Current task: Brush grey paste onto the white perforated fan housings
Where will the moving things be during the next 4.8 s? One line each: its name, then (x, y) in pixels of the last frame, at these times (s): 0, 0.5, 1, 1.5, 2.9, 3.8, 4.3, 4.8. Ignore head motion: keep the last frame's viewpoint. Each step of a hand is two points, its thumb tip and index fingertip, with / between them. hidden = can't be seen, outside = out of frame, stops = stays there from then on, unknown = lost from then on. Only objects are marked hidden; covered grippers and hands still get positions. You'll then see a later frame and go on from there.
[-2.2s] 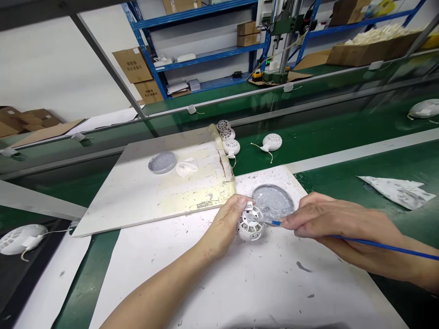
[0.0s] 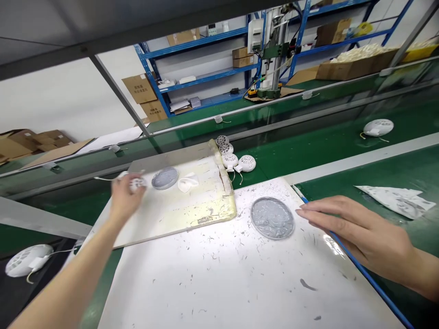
thin blue paintbrush: (348, 256) (372, 232) (320, 205) (302, 204) (305, 207) (362, 206) (329, 212) (309, 204)
white perforated fan housing: (132, 183) (76, 196) (76, 196) hidden hidden hidden hidden hidden
white perforated fan housing: (230, 162) (234, 159) (227, 146) (216, 199) (246, 238) hidden hidden hidden
white perforated fan housing: (246, 164) (246, 164) (246, 164) (246, 164) (246, 164) (246, 164) (242, 165) (227, 153)
left hand: (148, 187)/(141, 181) (224, 161)/(234, 159) (228, 145)/(228, 142) (217, 197)/(211, 186) (244, 212)/(251, 216) unknown
right hand: (327, 224)/(304, 216) (334, 217)/(317, 203) (301, 208)/(296, 213) (293, 202)/(294, 204) (287, 209)/(291, 211) (326, 208)/(326, 208) (307, 217)/(305, 220) (305, 198)/(306, 203)

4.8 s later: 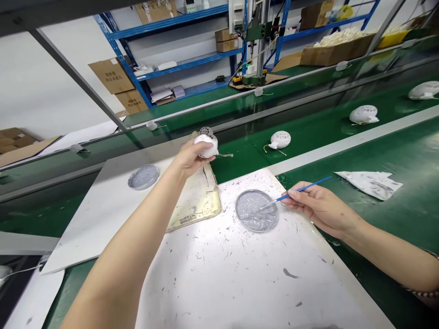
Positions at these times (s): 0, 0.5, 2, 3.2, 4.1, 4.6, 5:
thin blue paintbrush: (292, 195) (293, 189) (300, 212) (355, 192) (296, 196) (293, 188) (301, 181)
white perforated fan housing: (206, 146) (179, 196) (189, 256) outside stops
white perforated fan housing: (280, 140) (280, 140) (280, 140) (280, 140) (174, 161) (174, 189) (196, 210)
left hand: (213, 145)/(209, 138) (175, 180)/(191, 177) (234, 232)/(224, 214) (156, 158)/(141, 155) (166, 157)/(170, 152) (164, 181)/(176, 175) (218, 223)/(206, 188)
right hand: (287, 189)/(289, 194) (283, 185)/(284, 189) (272, 216)/(274, 219) (319, 195)/(320, 196) (286, 194)/(288, 198) (288, 182)/(291, 189) (291, 179)/(291, 181)

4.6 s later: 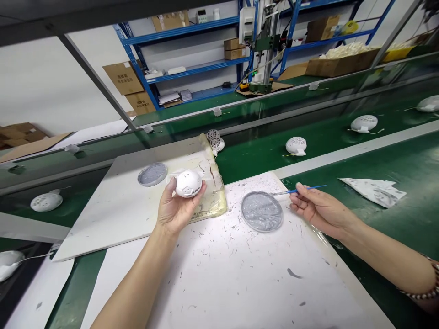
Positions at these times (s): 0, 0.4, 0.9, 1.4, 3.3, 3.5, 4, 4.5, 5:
thin blue paintbrush: (298, 190) (307, 184) (304, 192) (311, 211) hidden (352, 193) (316, 201) (302, 195) (299, 192)
white perforated fan housing: (188, 184) (212, 202) (230, 220) (235, 225) (62, 189) stops
white perforated fan housing: (217, 144) (217, 144) (217, 144) (217, 144) (220, 141) (220, 136) (185, 181) (199, 193) (209, 209)
left hand: (175, 177)/(185, 173) (227, 218)/(215, 185) (234, 208)/(230, 206) (234, 210)/(232, 209) (229, 135)/(226, 133) (226, 140)/(220, 133) (180, 181)/(179, 170) (205, 189)/(195, 177) (204, 187)/(211, 192)
right hand: (294, 184)/(296, 191) (297, 181)/(297, 184) (291, 191)/(291, 194) (276, 216)/(279, 217) unknown

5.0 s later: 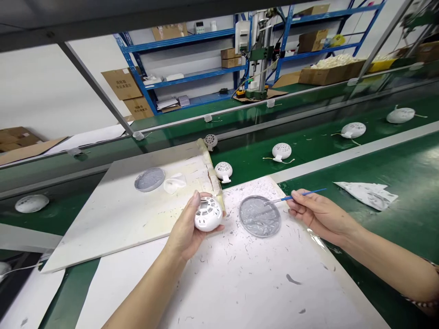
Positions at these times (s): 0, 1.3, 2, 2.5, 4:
thin blue paintbrush: (295, 196) hidden (294, 269) (348, 231) (302, 195)
white perforated fan housing: (207, 214) (234, 242) (228, 238) (61, 209) (61, 209)
white perforated fan housing: (224, 170) (224, 170) (224, 170) (224, 170) (209, 203)
left hand: (202, 192)/(209, 197) (246, 241)/(238, 222) (229, 239)/(222, 216) (146, 174)/(137, 172) (209, 200)/(188, 173)

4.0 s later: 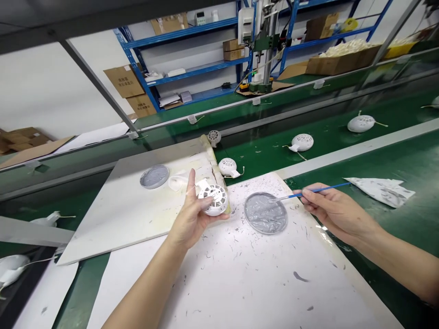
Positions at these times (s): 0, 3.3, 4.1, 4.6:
thin blue paintbrush: (310, 192) (353, 206) (313, 200) (305, 193)
white perforated fan housing: (214, 199) (76, 206) stops
white perforated fan housing: (228, 166) (228, 166) (197, 172) (212, 197)
left hand: (214, 197)/(192, 170) (206, 167)/(204, 159) (189, 164)/(196, 161) (216, 194)/(191, 172)
right hand: (301, 190)/(300, 194) (316, 210)/(316, 207) (297, 202)/(299, 205) (299, 188)/(302, 198)

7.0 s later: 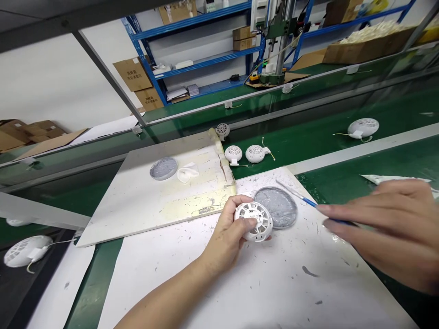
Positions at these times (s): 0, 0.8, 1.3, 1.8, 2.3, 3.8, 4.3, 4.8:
thin blue paintbrush: (336, 218) (313, 250) (382, 210) (345, 200) (324, 196) (318, 188) (317, 185) (343, 210)
white perforated fan housing: (253, 221) (258, 230) (99, 182) stops
white perforated fan housing: (256, 154) (256, 154) (256, 154) (252, 151) (213, 172) (247, 202) (253, 215) (252, 225)
left hand: (258, 218)/(250, 204) (268, 236)/(256, 213) (145, 165)/(142, 161) (249, 161)/(252, 156) (199, 165)/(196, 160) (250, 218)/(241, 192) (240, 191)/(244, 203) (247, 197)/(254, 208)
right hand: (333, 228)/(314, 231) (312, 245)/(277, 240) (344, 205)/(335, 191) (317, 202)/(311, 203) (303, 199)/(306, 203) (307, 184)/(310, 190) (310, 178)/(316, 185) (301, 216)/(309, 214)

